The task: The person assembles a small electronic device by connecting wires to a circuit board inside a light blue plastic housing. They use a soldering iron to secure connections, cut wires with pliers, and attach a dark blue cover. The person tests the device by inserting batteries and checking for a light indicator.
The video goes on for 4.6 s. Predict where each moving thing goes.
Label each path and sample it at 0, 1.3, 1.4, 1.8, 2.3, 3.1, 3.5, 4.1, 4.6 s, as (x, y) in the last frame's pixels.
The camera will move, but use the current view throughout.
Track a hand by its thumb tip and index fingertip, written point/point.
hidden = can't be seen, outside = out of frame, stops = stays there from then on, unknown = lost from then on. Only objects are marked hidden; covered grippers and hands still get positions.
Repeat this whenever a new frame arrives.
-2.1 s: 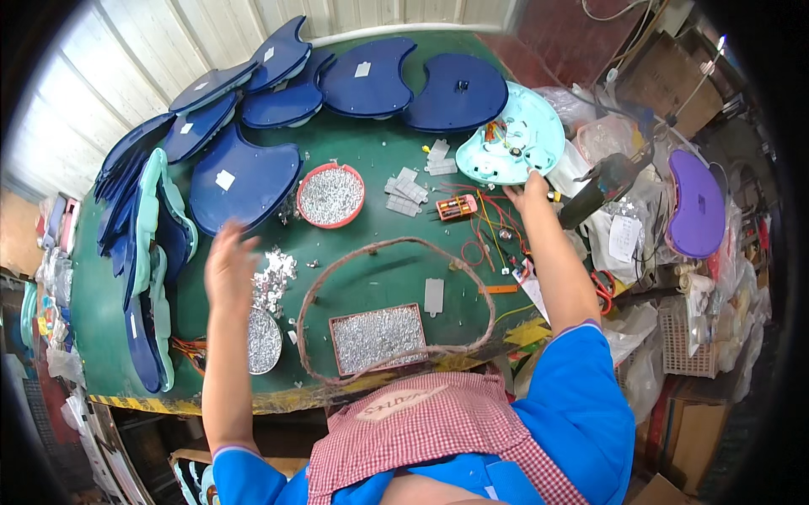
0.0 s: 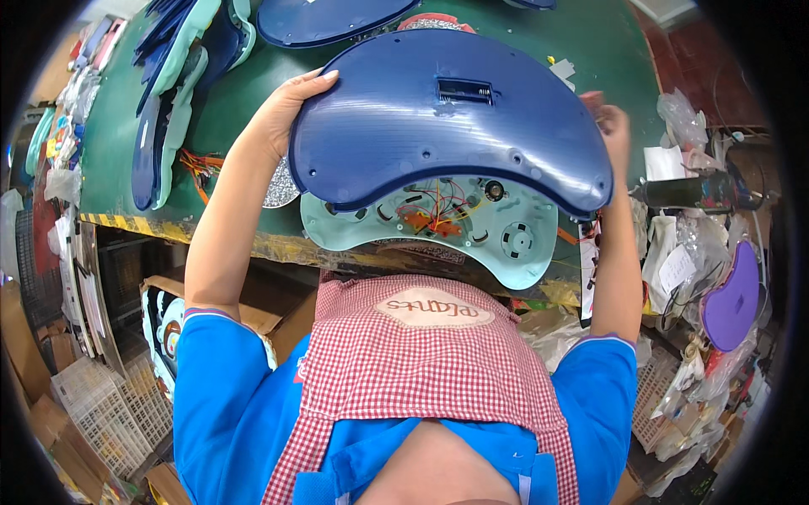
dark blue cover with battery compartment: (449, 114) (443, 138) (457, 140) (443, 159) (433, 157) (427, 158) (431, 157) (253, 84) (333, 35)
black electric screwdriver: (693, 192) (693, 192) (693, 192) (693, 192) (693, 192) (693, 192) (693, 192) (693, 192) (687, 171)
left hand: (334, 75)/(349, 73) outside/(524, 51) (475, 57)/(481, 72) (410, 119)/(446, 114) (379, 122)/(447, 146) (367, 127)/(431, 144) (372, 119)/(434, 138) (240, 74)/(267, 9) (308, 91)/(309, 44)
right hand: (586, 114)/(601, 105) (519, 160)/(537, 124) (451, 187)/(487, 145) (457, 175)/(463, 160) (478, 177)/(470, 157) (463, 173)/(467, 177) (506, 156)/(492, 162) (616, 185)/(635, 172) (696, 187)/(689, 156)

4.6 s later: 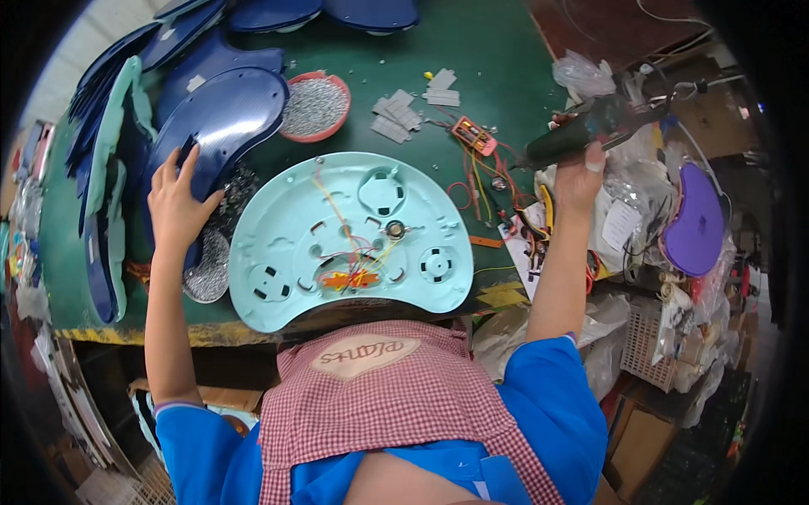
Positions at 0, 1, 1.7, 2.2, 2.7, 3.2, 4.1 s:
dark blue cover with battery compartment: (212, 133) (179, 265) stops
black electric screwdriver: (584, 130) (537, 182) (425, 284) (406, 289) (406, 286) (366, 289) (337, 286)
orange circuit board with wires and speaker: (354, 271) (361, 271) (369, 263) (367, 263) (366, 264) (361, 261) (359, 267)
left hand: (208, 190)/(196, 146) (325, 286)/(339, 265) (351, 246)/(359, 233) (352, 248)/(356, 235) (355, 248)/(357, 236) stops
right hand: (598, 141)/(584, 113) (586, 202)/(550, 143) (510, 326)/(442, 200) (488, 343)/(421, 215) (483, 347)/(417, 215) (446, 344)/(377, 213) (415, 343)/(336, 212)

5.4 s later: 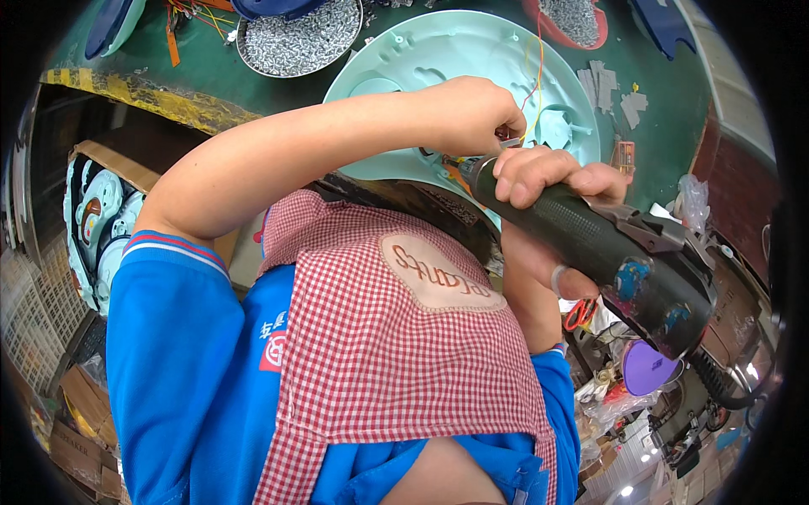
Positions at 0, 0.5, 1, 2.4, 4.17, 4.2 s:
black electric screwdriver: (597, 244) (645, 285) (659, 274) (702, 266) stops
orange circuit board with wires and speaker: (465, 164) (504, 183) (480, 185) (487, 176) (516, 168) (516, 168)
left hand: (502, 154)/(504, 143) (483, 193)/(493, 178) (525, 178)/(538, 168) (488, 97)/(493, 86) (488, 101)/(506, 89) (492, 76)/(518, 61)
right hand: (584, 333)/(590, 155) (651, 372)/(699, 244) (651, 337)/(676, 217) (642, 267)/(668, 262) (540, 163)/(535, 131) (539, 160)/(535, 128)

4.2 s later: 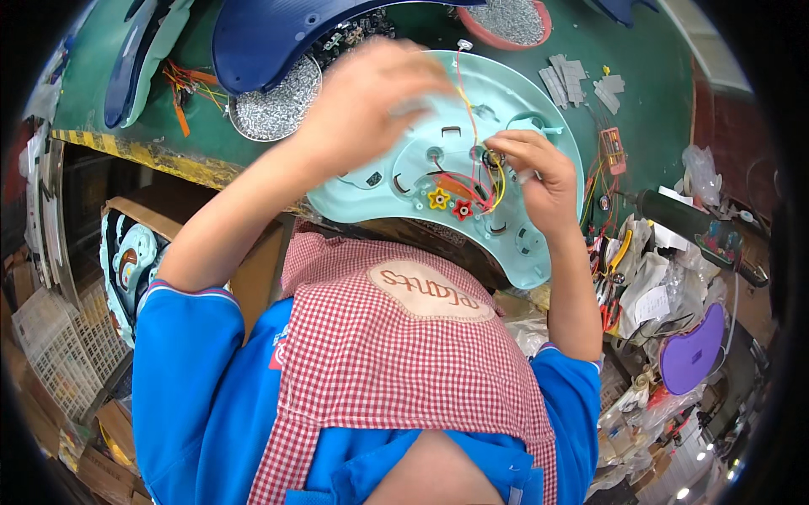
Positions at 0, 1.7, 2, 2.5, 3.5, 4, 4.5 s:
orange circuit board with wires and speaker: (474, 181) (508, 223) (493, 212) (501, 199) (654, 313) (610, 246) (616, 262)
left hand: (432, 102)/(449, 82) (421, 96)/(440, 69) (469, 133)/(501, 115) (471, 140)/(496, 123) (459, 132)/(496, 120) (456, 176)/(483, 158) (433, 187)/(457, 171)
right hand: (506, 168)/(491, 138) (502, 198)/(512, 192) (501, 168)/(503, 186) (493, 195)/(504, 207) (676, 326)/(668, 323) (600, 241)/(605, 240) (631, 266)/(634, 262)

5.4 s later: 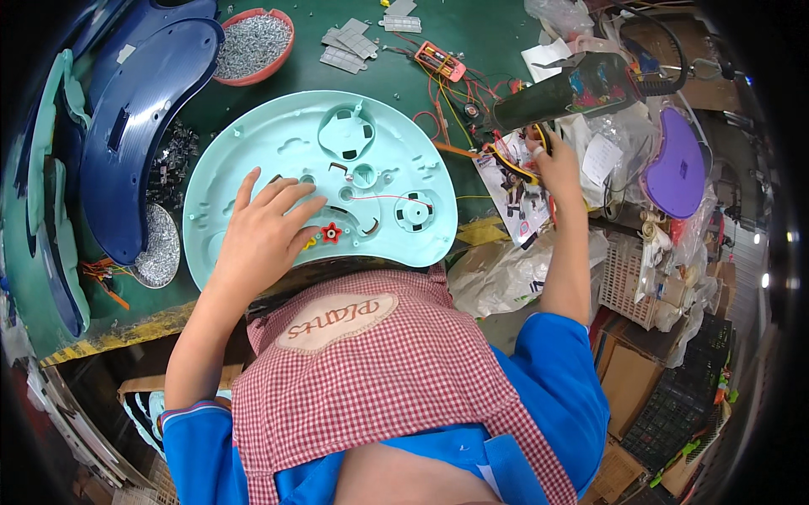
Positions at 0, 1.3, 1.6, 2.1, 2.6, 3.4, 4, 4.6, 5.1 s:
yellow and black pliers: (521, 151) (194, 236) (172, 261) (176, 272) (167, 283) (327, 139) (215, 231) (214, 228) (204, 235)
left hand: (311, 229)/(319, 201) (296, 256)/(264, 213) (307, 261)/(268, 207) (309, 261)/(268, 202) (313, 258)/(264, 196) (312, 251)/(266, 191) (289, 210)/(284, 207) stops
right hand: (531, 143)/(534, 133) (304, 157)/(290, 42) (276, 227)/(280, 116) (288, 272)/(290, 157) (257, 254)/(269, 161) (437, 39)/(414, 39) (303, 180)/(329, 82) (312, 193)/(342, 82) (286, 210)/(337, 93)

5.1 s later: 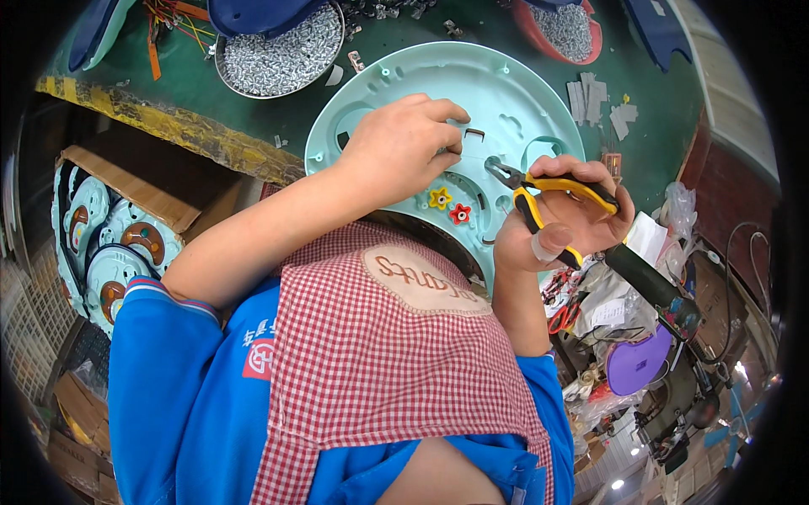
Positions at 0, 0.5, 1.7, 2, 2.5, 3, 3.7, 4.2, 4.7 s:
yellow and black pliers: (537, 193) (556, 184) (536, 251) (561, 227) (574, 244) (510, 197) (524, 157) (577, 218) (590, 296)
short red wire: (510, 216) (510, 216) hidden hidden (481, 206) (485, 95) (489, 120) hidden hidden
left hand: (449, 157)/(447, 151) (449, 159)/(446, 153) (471, 165)/(472, 157) (472, 155)/(470, 148) (528, 200)/(514, 202) (435, 125)/(454, 125) (438, 132)/(451, 132) (519, 199)/(507, 213) (578, 89)/(589, 75)
right hand: (565, 239)/(626, 190) (621, 192)/(631, 175) (528, 277)/(595, 254) (618, 234)/(623, 229) (643, 280)/(641, 259) (543, 238)/(607, 172) (594, 141)/(600, 137) (664, 271)/(669, 209) (613, 282)/(630, 275)

